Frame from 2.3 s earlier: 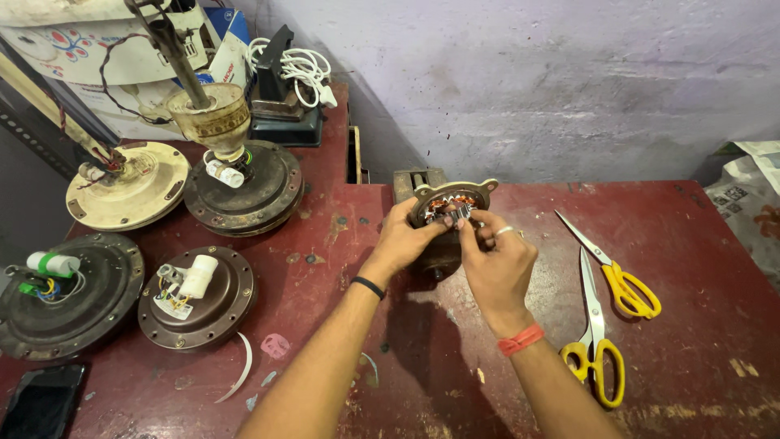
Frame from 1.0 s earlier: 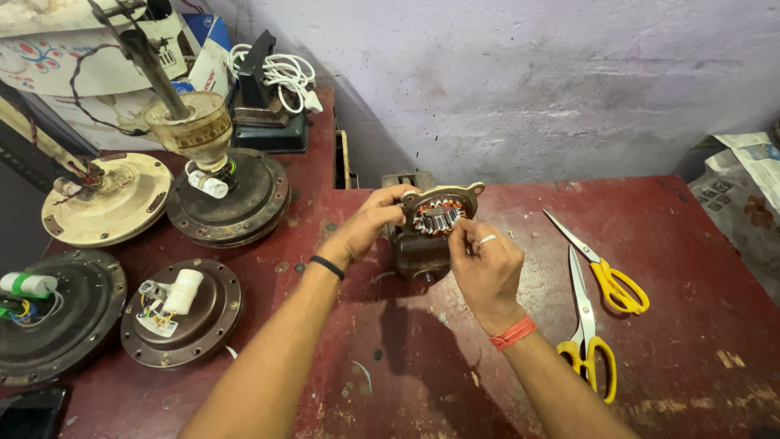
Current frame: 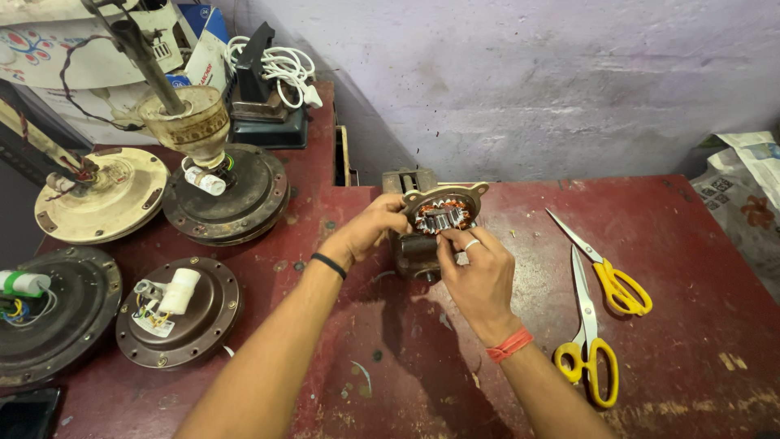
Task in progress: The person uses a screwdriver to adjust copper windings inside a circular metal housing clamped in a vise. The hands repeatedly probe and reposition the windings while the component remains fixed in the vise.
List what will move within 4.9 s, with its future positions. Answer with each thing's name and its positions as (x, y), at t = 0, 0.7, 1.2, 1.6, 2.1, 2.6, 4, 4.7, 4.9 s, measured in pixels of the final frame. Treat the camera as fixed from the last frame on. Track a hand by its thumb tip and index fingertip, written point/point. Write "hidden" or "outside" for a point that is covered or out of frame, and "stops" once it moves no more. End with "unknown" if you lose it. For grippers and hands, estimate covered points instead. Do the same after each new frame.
left hand: (409, 228)/(423, 217) (442, 234)/(431, 209) (440, 236)/(434, 212) (440, 236)/(435, 210) (442, 236)/(437, 209) (443, 236)/(437, 216) (444, 233)/(436, 203) (443, 232)/(430, 196) (441, 232)/(427, 199)
right hand: (442, 239)/(445, 232) (461, 246)/(464, 244) (469, 258)/(470, 261) (468, 271)/(468, 273) (469, 281)/(469, 285) (459, 388)/(468, 364) (452, 229)/(464, 199) stops

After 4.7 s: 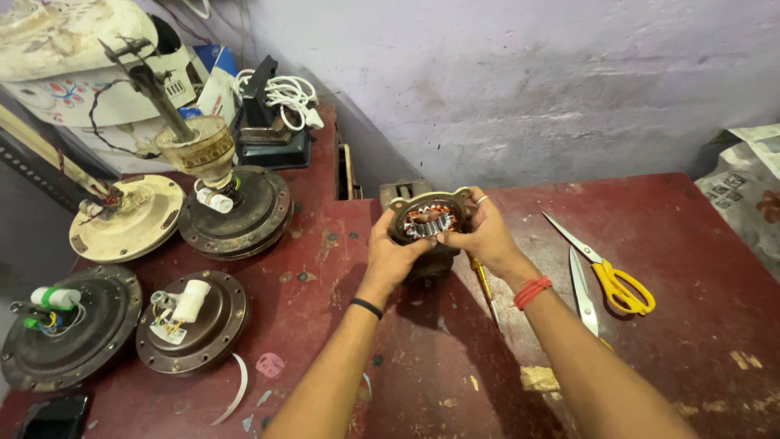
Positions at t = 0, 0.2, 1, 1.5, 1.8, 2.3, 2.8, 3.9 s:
left hand: (433, 240)/(419, 206) (431, 240)/(417, 209) (432, 244)/(424, 222) (431, 243)/(418, 219) (432, 244)/(421, 219) (406, 264)/(403, 232) (443, 275)/(450, 254) (435, 243)/(426, 203)
right hand: (441, 235)/(450, 197) (439, 237)/(450, 203) (458, 272)/(470, 256) (485, 348)/(483, 338) (500, 422)/(499, 413) (442, 268)/(454, 265) (464, 299)/(465, 293) (450, 281)/(464, 271)

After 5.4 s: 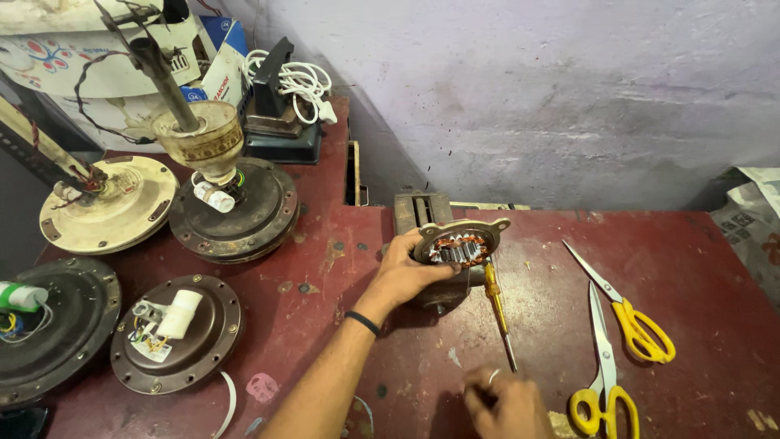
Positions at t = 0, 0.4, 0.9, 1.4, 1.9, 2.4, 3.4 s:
right hand: (471, 391)/(464, 383) (471, 314)/(488, 302) (469, 346)/(470, 337) (472, 357)/(468, 349) (488, 267)/(488, 263) (477, 264)/(485, 256) (474, 273)/(481, 273)

